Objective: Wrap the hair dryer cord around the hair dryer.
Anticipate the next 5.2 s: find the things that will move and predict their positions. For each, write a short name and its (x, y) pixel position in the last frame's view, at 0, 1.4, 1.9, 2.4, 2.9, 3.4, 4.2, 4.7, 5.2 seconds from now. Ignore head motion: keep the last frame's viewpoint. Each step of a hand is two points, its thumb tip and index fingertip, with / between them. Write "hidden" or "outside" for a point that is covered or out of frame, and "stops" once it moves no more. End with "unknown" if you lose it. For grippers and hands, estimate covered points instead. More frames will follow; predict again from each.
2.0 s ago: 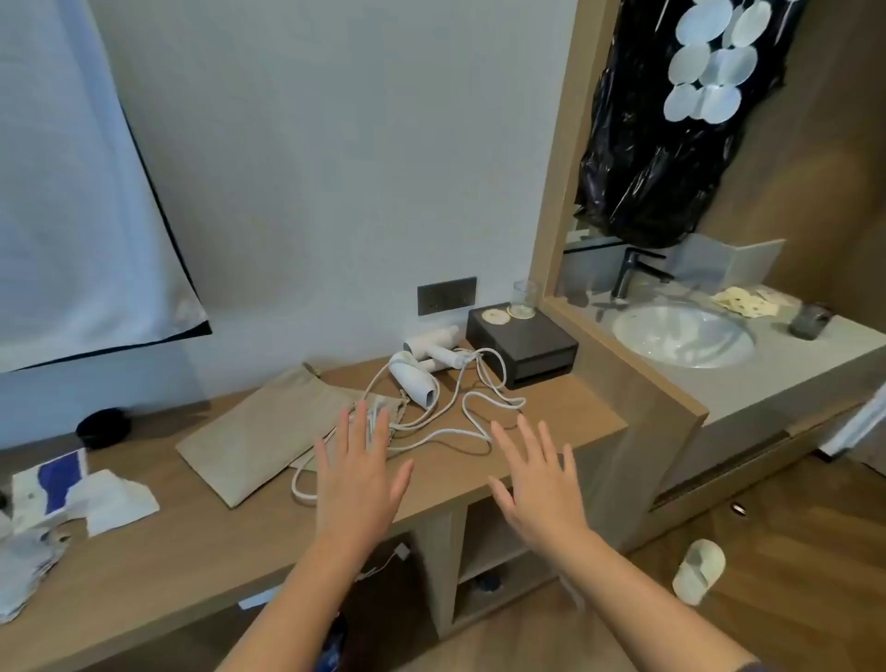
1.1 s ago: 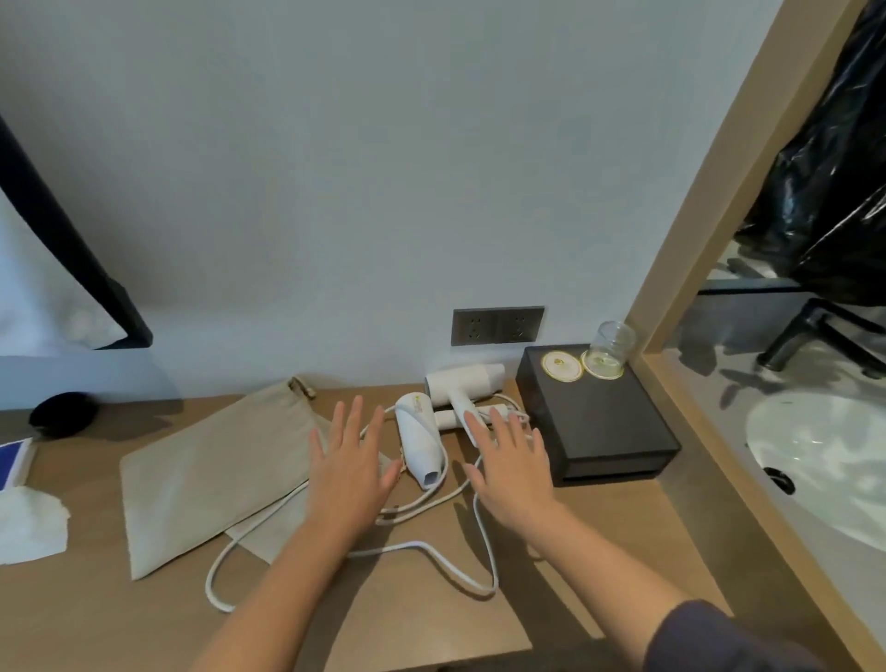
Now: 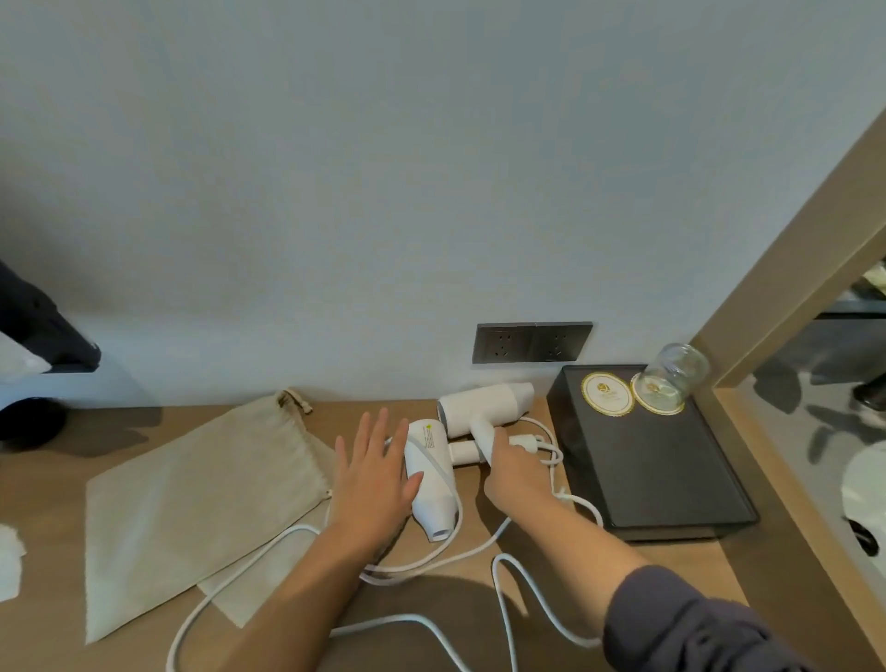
white folding hair dryer with cord: (485, 410) (438, 452) (434, 462) (444, 479) (441, 478) (440, 468) (475, 409) (508, 337) (546, 350)
left hand: (421, 463)/(404, 411) (467, 463)/(452, 385) (472, 437)/(454, 412) (467, 421)/(448, 417) (455, 425)/(450, 405) (443, 406)/(439, 390) (386, 393)/(432, 386) (491, 469)/(545, 503) (463, 466)/(456, 538)
right hand: (499, 475)/(500, 429) (542, 506)/(545, 478) (537, 497)/(548, 480) (521, 502)/(528, 508) (538, 509)/(519, 472) (537, 473)/(526, 476) (549, 433)/(536, 444) (586, 375)/(563, 391) (634, 380)/(605, 386)

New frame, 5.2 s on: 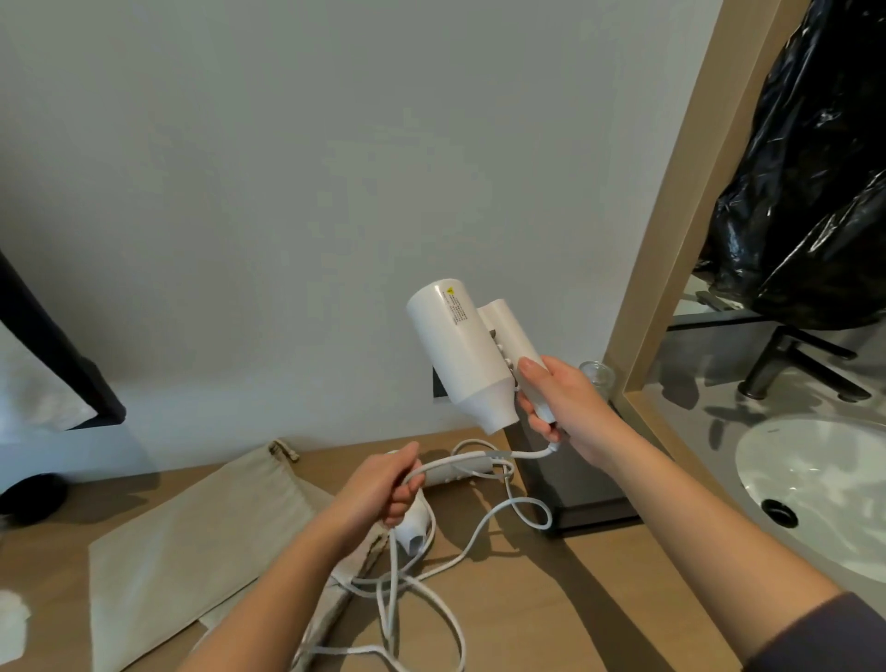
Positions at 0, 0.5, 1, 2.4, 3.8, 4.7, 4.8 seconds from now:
white folding hair dryer with cord: (468, 353) (472, 383) (453, 479) (459, 449) (476, 285) (477, 310) (471, 334)
left hand: (419, 440)/(415, 484) (428, 447)/(398, 471) (423, 389)/(401, 407) (463, 371)/(463, 370) (472, 396)/(462, 382) (450, 393)/(428, 406) (453, 395)/(428, 407)
right hand: (517, 357)/(506, 369) (515, 375)/(515, 381) (484, 432)/(498, 446) (498, 457)/(488, 387) (510, 275)/(510, 245) (506, 307)/(508, 258) (496, 332)/(495, 281)

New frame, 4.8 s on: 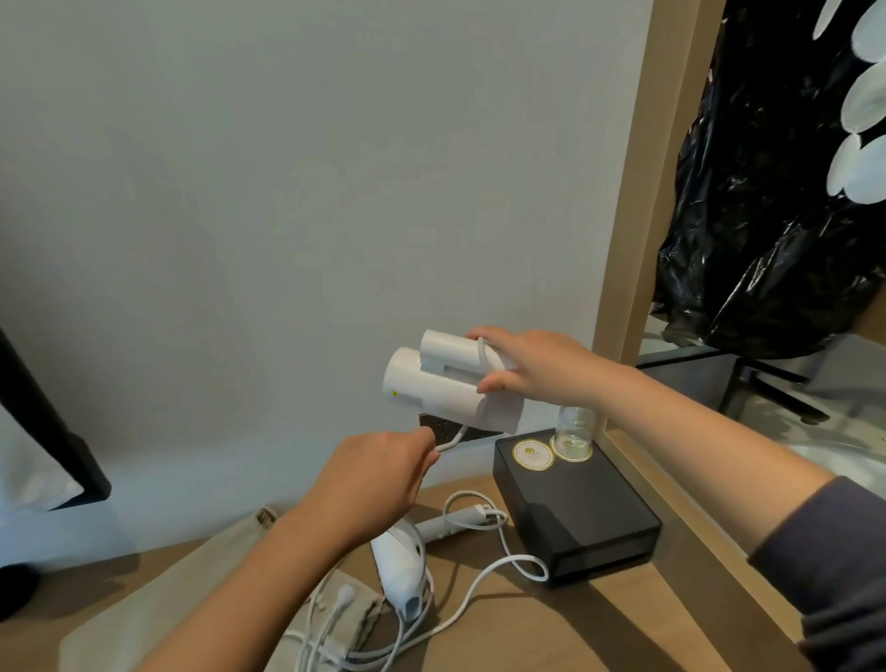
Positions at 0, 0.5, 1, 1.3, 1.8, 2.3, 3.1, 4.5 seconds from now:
white folding hair dryer with cord: (451, 384) (449, 478) (434, 520) (425, 519) (419, 499) (432, 484) (440, 384) (459, 477)
left hand: (438, 442)/(415, 455) (449, 441)/(425, 450) (471, 448)/(440, 428) (442, 423)/(421, 434) (427, 423)/(422, 442) (416, 399)/(423, 403) (444, 491)/(439, 477) (415, 418)/(396, 431)
right hand: (474, 380)/(470, 335) (465, 476)/(447, 413) (463, 510)/(449, 467) (457, 516)/(448, 471) (452, 501)/(427, 413) (464, 483)/(446, 430) (472, 384)/(465, 336) (486, 469)/(460, 412)

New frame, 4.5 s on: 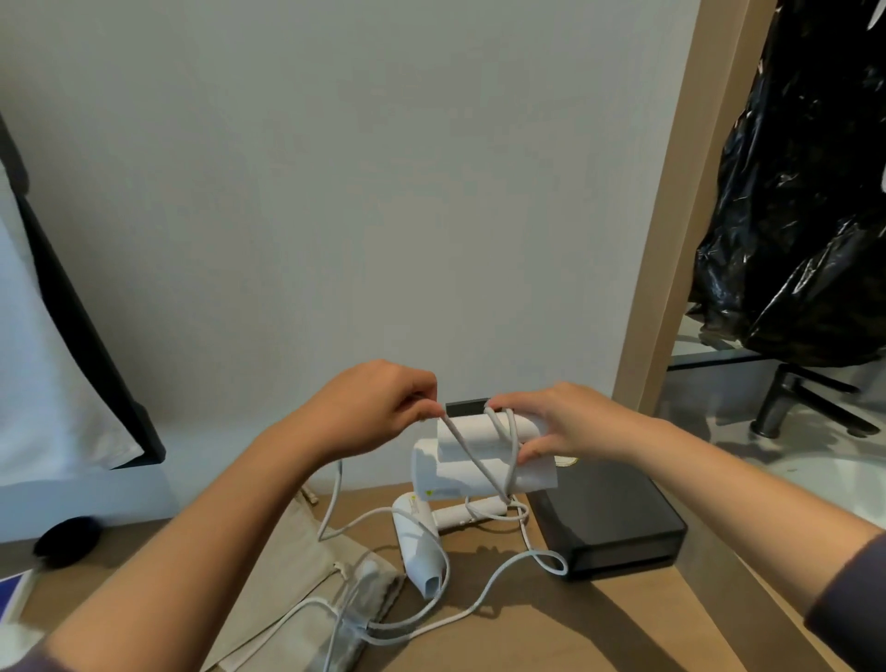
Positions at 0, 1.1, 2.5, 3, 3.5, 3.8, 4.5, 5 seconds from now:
white folding hair dryer with cord: (482, 460) (444, 492) (453, 362) (461, 357) (469, 349) (464, 310) (457, 415) (428, 478)
left hand: (442, 401)/(423, 412) (448, 400)/(449, 401) (479, 480)/(465, 418) (476, 443)/(481, 439) (411, 434)/(419, 447) (401, 363)/(407, 384) (442, 346)/(420, 366) (450, 368)/(426, 372)
right hand: (508, 456)/(485, 400) (493, 486)/(448, 442) (490, 362)/(474, 305) (502, 356)/(487, 297) (495, 346)/(490, 301) (491, 305)/(485, 262) (477, 402)/(454, 353) (449, 459)/(428, 405)

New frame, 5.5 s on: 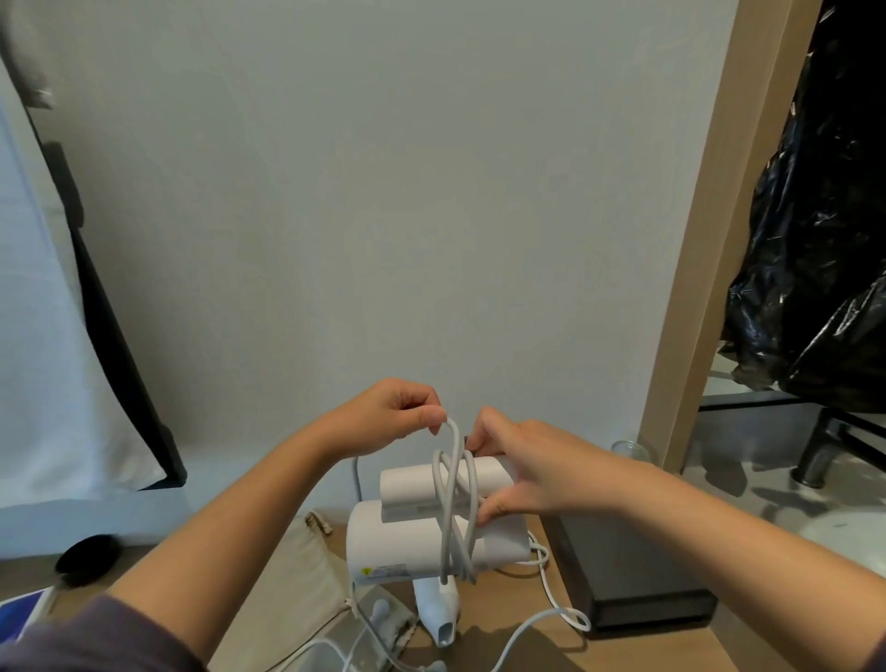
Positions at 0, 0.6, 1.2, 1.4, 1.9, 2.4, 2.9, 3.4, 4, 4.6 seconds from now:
white folding hair dryer with cord: (435, 527) (436, 525) (449, 484) (456, 473) (471, 413) (470, 364) (488, 338) (498, 342) (490, 395) (461, 490)
left hand: (447, 412)/(435, 431) (450, 423)/(446, 431) (448, 458)/(451, 434) (452, 447)/(455, 424) (392, 395)/(389, 416) (441, 421)/(441, 423) (462, 419)/(470, 428) (433, 443)/(427, 454) (463, 454)/(435, 464) (451, 451)/(441, 442)
right hand: (468, 519)/(468, 449) (465, 511)/(426, 441) (481, 470)/(451, 408) (485, 456)/(457, 399) (502, 406)/(488, 353) (503, 354)/(493, 310) (522, 330)/(514, 287) (532, 338)/(531, 300) (512, 385)/(510, 340) (478, 477)/(457, 417)

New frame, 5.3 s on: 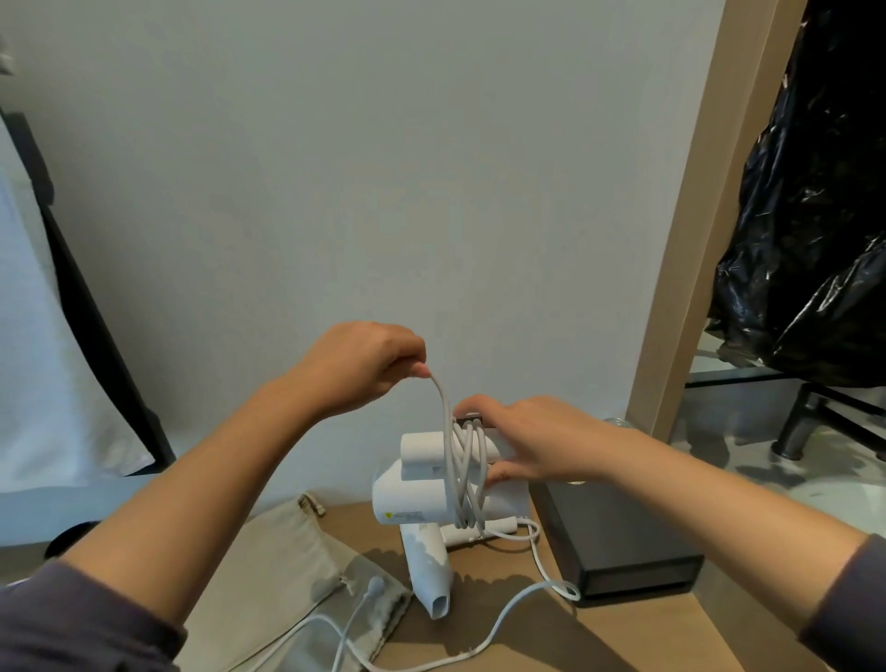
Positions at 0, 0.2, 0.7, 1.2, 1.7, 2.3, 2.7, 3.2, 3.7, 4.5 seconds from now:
white folding hair dryer with cord: (447, 485) (446, 487) (437, 499) (426, 506) (435, 479) (458, 383) (451, 354) (434, 348) (449, 358) (470, 553)
left hand: (428, 364)/(410, 366) (429, 367)/(396, 364) (466, 364)/(422, 354) (444, 374)/(422, 389) (443, 365)/(446, 365) (446, 426)/(442, 448) (452, 469)/(447, 483) (480, 459)/(475, 423) (479, 469)/(485, 481) (482, 658)/(490, 663)
right hand: (472, 472)/(454, 406) (474, 481)/(462, 407) (471, 494)/(467, 422) (462, 499)/(454, 421) (471, 474)/(459, 411) (484, 375)/(502, 347) (488, 342)/(498, 353) (476, 337)/(485, 353) (483, 356)/(489, 372) (496, 552)/(509, 556)

